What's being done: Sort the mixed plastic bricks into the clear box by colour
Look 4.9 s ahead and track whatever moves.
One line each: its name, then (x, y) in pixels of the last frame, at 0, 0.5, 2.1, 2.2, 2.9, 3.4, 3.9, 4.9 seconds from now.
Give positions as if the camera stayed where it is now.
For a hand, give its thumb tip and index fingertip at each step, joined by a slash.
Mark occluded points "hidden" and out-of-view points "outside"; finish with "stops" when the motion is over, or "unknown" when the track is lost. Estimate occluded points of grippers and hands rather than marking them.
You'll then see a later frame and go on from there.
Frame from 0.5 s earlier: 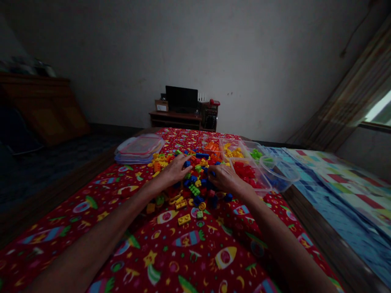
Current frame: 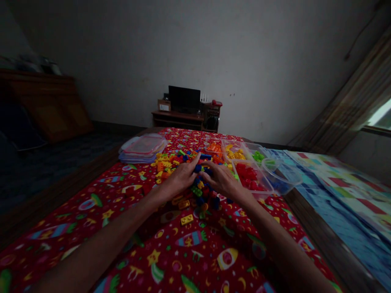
handful of blue bricks: (203, 171) (213, 170) hidden (279, 183) hidden hidden hidden hidden
handful of blue bricks: hidden hidden hidden hidden (208, 182) (206, 178) (195, 188) (209, 175)
left hand: (197, 173)/(202, 154) (195, 183)/(199, 179) (191, 163)/(195, 164) (189, 162)/(192, 162) (162, 203)/(155, 178) (192, 187)/(192, 173) (180, 176)/(186, 169) (194, 171)/(194, 161)
right hand: (202, 174)/(201, 166) (210, 169)/(207, 164) unknown

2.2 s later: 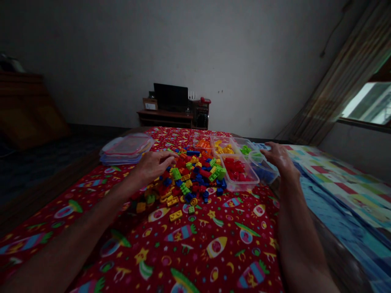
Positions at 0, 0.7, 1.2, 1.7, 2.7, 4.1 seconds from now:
handful of blue bricks: hidden (196, 177) (194, 174) (183, 184) (197, 171) (265, 148)
left hand: (174, 158)/(179, 159) (150, 202)/(141, 178) (181, 184)/(180, 170) (167, 174)/(174, 167) (180, 167)/(181, 158) (181, 166)/(184, 164)
right hand: (261, 150)/(263, 145) (199, 171)/(199, 176) (198, 176)/(192, 172) (186, 184)/(184, 185) (198, 173)/(194, 170) (261, 151)/(259, 146)

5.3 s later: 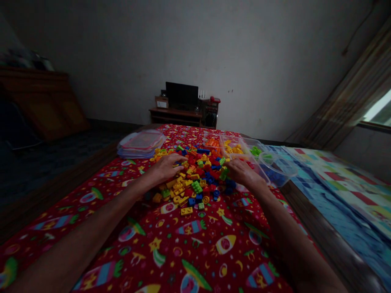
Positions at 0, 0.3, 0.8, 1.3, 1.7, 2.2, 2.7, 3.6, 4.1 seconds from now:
handful of green bricks: (225, 169) (223, 170) (221, 167) (203, 174) (206, 171) (257, 147) (253, 150) hidden hidden
handful of green bricks: hidden hidden hidden hidden hidden hidden (222, 165) (201, 179) (212, 175)
left hand: (184, 168)/(188, 163) (176, 174)/(183, 168) (185, 165)/(185, 156) (202, 175)/(202, 165) (198, 165)/(203, 163) (186, 158)/(192, 158) (187, 162)/(193, 160) (192, 184)/(201, 180) (195, 190)/(204, 185)
right hand: (231, 172)/(224, 170) (229, 168)/(224, 170) (220, 162)/(220, 164) (202, 181)/(195, 171) (208, 170)/(209, 170) (257, 136)/(261, 137) (224, 166)/(222, 167) (208, 184)/(203, 174) (213, 177)/(212, 175)

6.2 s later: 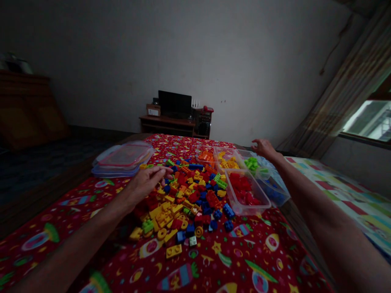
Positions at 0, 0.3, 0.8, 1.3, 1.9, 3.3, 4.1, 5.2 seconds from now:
handful of yellow bricks: hidden hidden hidden hidden (212, 186) (186, 193) hidden (229, 168)
left hand: (170, 170)/(173, 173) (159, 167)/(163, 168) (169, 184)/(172, 174) (189, 199)/(195, 190) (169, 195)/(176, 191) (186, 192)/(185, 189) (168, 178)/(170, 183) (177, 209)/(186, 202)

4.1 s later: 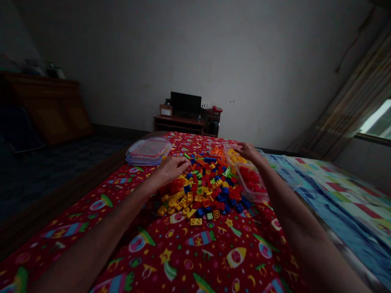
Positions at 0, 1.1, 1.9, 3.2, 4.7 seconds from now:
handful of red bricks: hidden (217, 182) (212, 176) (215, 174) (218, 174)
left hand: (189, 164)/(190, 169) (195, 190)/(202, 186) (207, 173)/(204, 167) (200, 180)/(202, 178) (167, 173)/(171, 171)

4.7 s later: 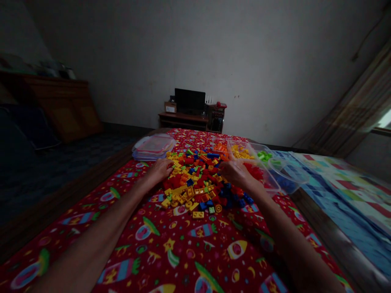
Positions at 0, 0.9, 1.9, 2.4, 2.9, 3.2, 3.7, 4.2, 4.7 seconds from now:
handful of red bricks: (221, 169) (219, 177) (209, 170) (217, 165) (217, 168) (215, 172) (210, 171) (249, 166) hidden
left hand: (171, 168)/(175, 166) (183, 168)/(185, 166) (203, 168)/(206, 159) (203, 173)/(209, 170) (203, 179)/(207, 175) (203, 179)/(207, 181) (208, 170)/(206, 165) (196, 163)/(198, 164) (181, 185)/(182, 168)
right hand: (222, 172)/(220, 174) (216, 178)/(217, 179) (211, 174)/(208, 170) (218, 169)/(215, 161) (219, 169)/(215, 164) (216, 170)/(214, 171) (210, 177)/(205, 167) (244, 156)/(244, 153) (227, 162)/(225, 164)

